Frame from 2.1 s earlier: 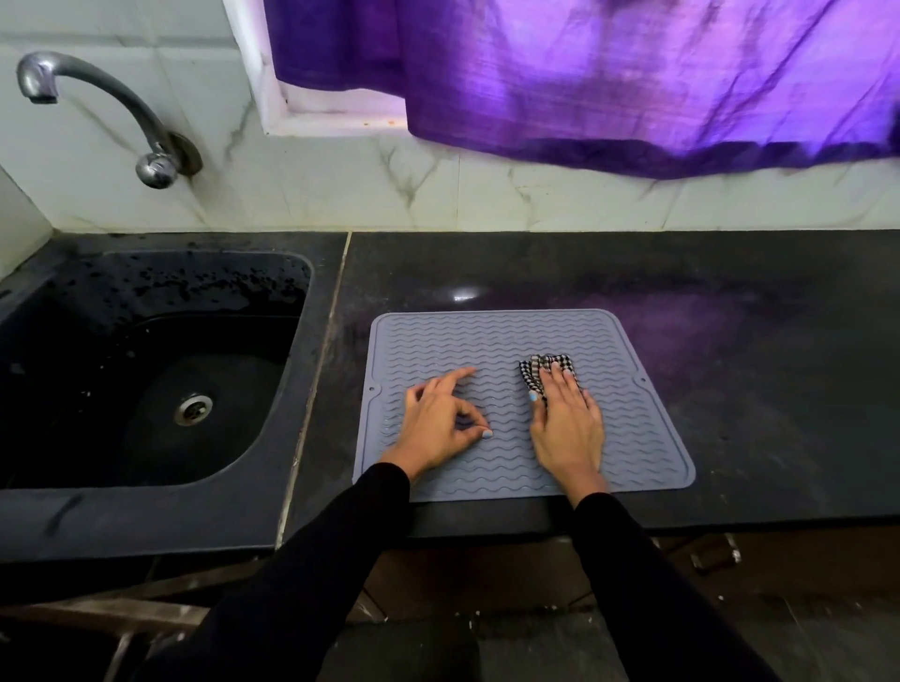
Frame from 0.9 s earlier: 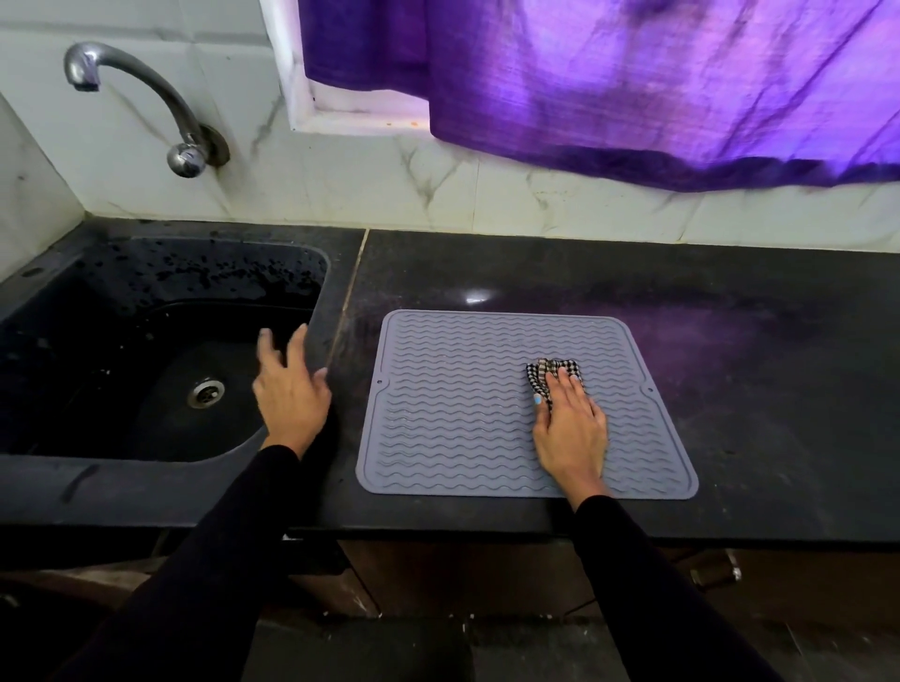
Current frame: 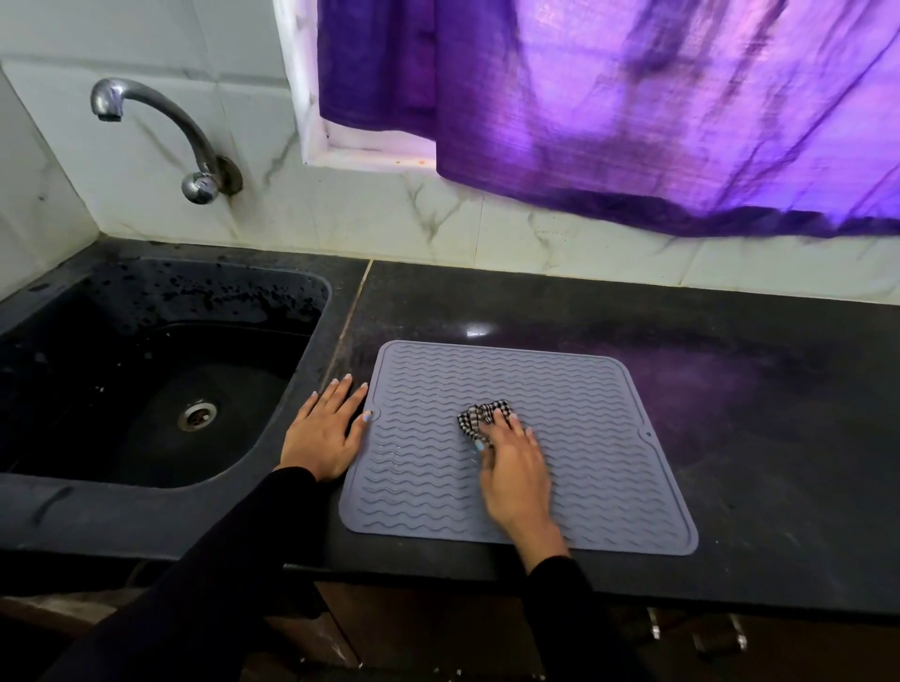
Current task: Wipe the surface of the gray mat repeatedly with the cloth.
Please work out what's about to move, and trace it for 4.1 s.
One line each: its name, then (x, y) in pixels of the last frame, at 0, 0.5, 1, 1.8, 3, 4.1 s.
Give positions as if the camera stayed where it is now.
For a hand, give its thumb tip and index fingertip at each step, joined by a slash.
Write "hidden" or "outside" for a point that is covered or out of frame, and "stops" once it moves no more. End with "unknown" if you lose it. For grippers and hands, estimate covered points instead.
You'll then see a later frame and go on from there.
black-and-white checkered cloth: (485, 423) (492, 416) (432, 405) (411, 387) (473, 357) (497, 375)
right hand: (486, 437)/(483, 413) (497, 420)/(495, 403) (429, 423)/(432, 389) (405, 402)/(410, 372) (478, 342)/(468, 344) (485, 384)/(500, 360)

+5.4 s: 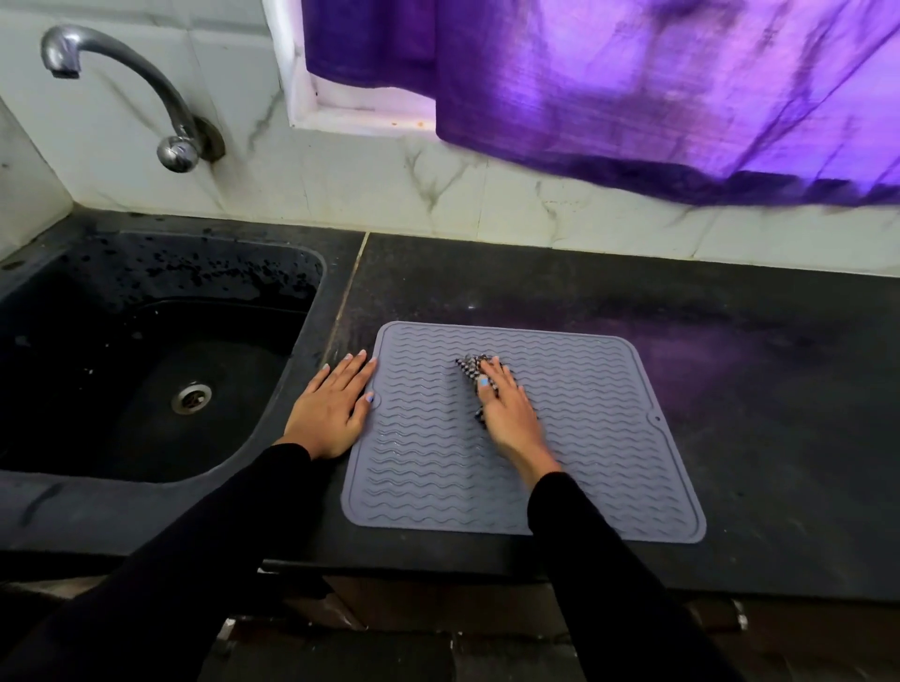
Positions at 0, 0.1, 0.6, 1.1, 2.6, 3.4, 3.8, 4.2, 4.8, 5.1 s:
black-and-white checkered cloth: (477, 374) (513, 384) (483, 406) (538, 403) (549, 407) (567, 403) (648, 410) (611, 414) (632, 356) (579, 370)
right hand: (480, 375)/(482, 357) (517, 364)/(508, 357) (473, 425)/(493, 386) (551, 380)/(536, 378) (540, 425)/(561, 388) (554, 416)/(582, 387) (678, 396)/(636, 389) (595, 427)/(632, 403) (635, 355)/(643, 351) (564, 378)/(599, 357)

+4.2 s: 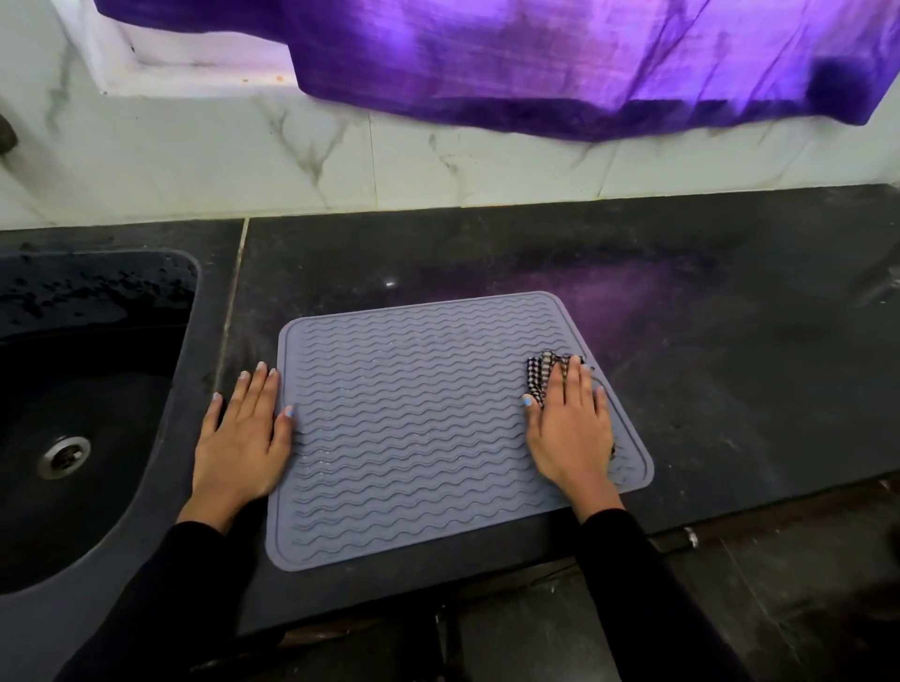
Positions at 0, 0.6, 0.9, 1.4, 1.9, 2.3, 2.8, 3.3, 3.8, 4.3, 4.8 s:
black-and-white checkered cloth: (548, 375) (559, 311) (509, 334) (531, 316) (461, 323) (456, 301) (419, 323) (365, 335) (374, 323) (337, 349) (410, 307)
left hand: (288, 409)/(269, 369) (286, 412)/(269, 369) (286, 409)/(268, 368) (283, 387)/(269, 354) (284, 368)/(271, 333) stops
right hand: (534, 393)/(566, 359) (562, 310)/(569, 303) (496, 347)/(527, 317) (536, 293)/(519, 303) (455, 335)/(472, 308) (451, 291)/(450, 296) (413, 337)/(427, 304) (361, 353)/(382, 304) (381, 327)/(378, 308) (334, 366)/(353, 321) (411, 287)/(395, 292)

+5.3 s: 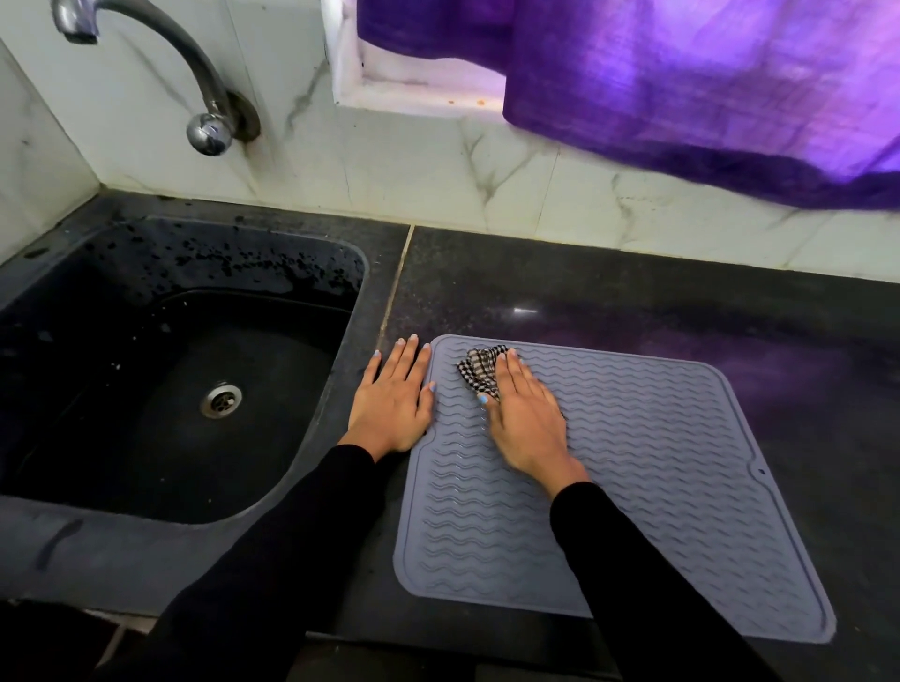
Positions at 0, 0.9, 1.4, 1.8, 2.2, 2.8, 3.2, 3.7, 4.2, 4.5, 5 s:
black-and-white checkered cloth: (485, 371) (523, 397) (511, 381) (473, 411) (518, 400) (479, 427) (462, 424) (452, 469) (475, 450) (433, 504) (479, 497)
left hand: (431, 383)/(424, 341) (432, 382)/(424, 341) (417, 438)/(407, 387) (412, 446)/(405, 393) (413, 462)/(405, 404) (414, 466)/(407, 410) (414, 502)/(406, 438) (398, 513)/(400, 460) (397, 532)/(400, 460) (393, 558)/(393, 486) (400, 558)/(391, 488)
right hand: (486, 392)/(501, 351) (540, 412)/(528, 369) (526, 391)/(519, 362) (480, 435)/(480, 381) (521, 388)/(510, 377) (491, 439)/(481, 390) (480, 446)/(478, 398) (448, 513)/(440, 447) (487, 464)/(487, 423) (421, 539)/(445, 470) (479, 483)/(473, 452)

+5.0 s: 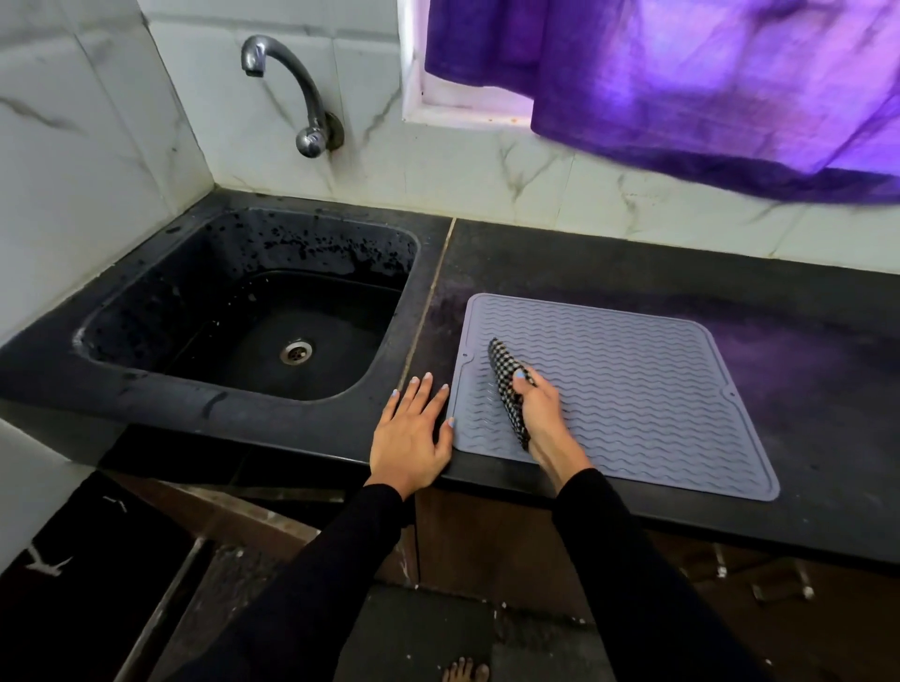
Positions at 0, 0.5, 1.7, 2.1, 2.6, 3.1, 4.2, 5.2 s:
black-and-white checkered cloth: (508, 388) (456, 388) (538, 375) (584, 372) (571, 381) (588, 356) (535, 358) (582, 354)
left hand: (451, 417)/(443, 383) (448, 417)/(442, 384) (456, 418)/(444, 385) (454, 418)/(444, 385) (456, 417)/(444, 385) (469, 358)/(458, 327) stops
right hand: (508, 373)/(504, 360) (453, 406)/(466, 364) (540, 385)/(548, 359) (586, 381)/(600, 358) (575, 393)/(576, 363) (595, 360)/(605, 343) (537, 367)/(547, 343) (584, 360)/(598, 341)

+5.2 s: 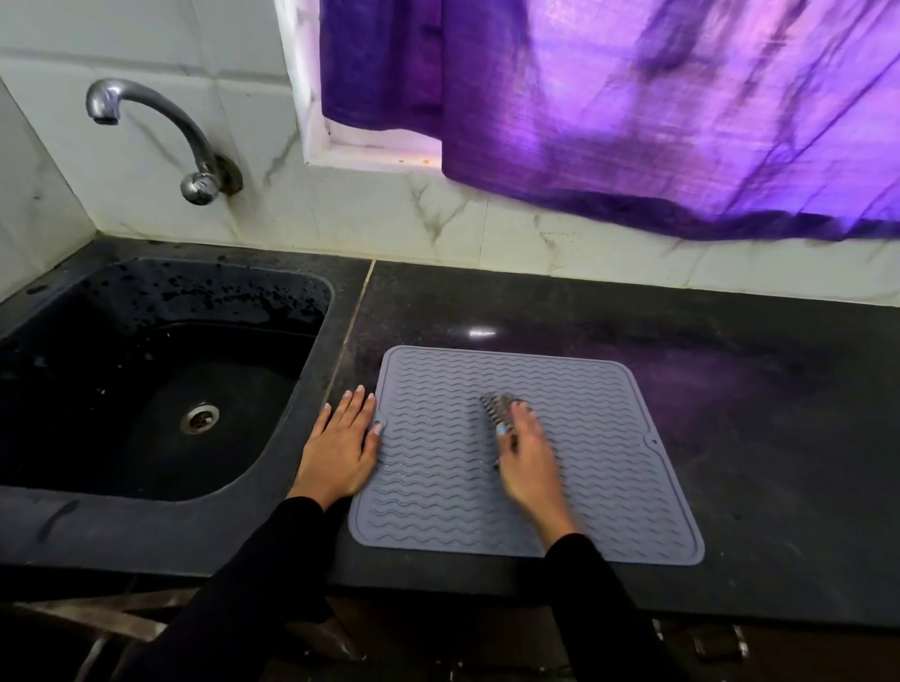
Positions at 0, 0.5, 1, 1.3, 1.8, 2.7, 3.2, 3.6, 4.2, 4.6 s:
black-and-white checkered cloth: (499, 415) (492, 421) (435, 433) (434, 427) (523, 393) (529, 405) (405, 426) (448, 400) (387, 449) (490, 396)
left hand: (377, 426)/(369, 391) (377, 426)/(368, 391) (376, 426)/(369, 390) (377, 425)/(369, 390) (377, 427)/(369, 391) (374, 425)/(369, 390) (372, 424)/(368, 396) (371, 433)/(367, 394) (365, 443)/(367, 404) (370, 431)/(366, 400)
right hand: (501, 424)/(517, 398) (484, 435)/(505, 400) (429, 448)/(445, 408) (436, 445)/(446, 403) (526, 401)/(532, 383) (536, 390)/(529, 385) (411, 447)/(417, 399) (446, 394)/(445, 379) (393, 473)/(393, 441) (492, 404)/(496, 386)

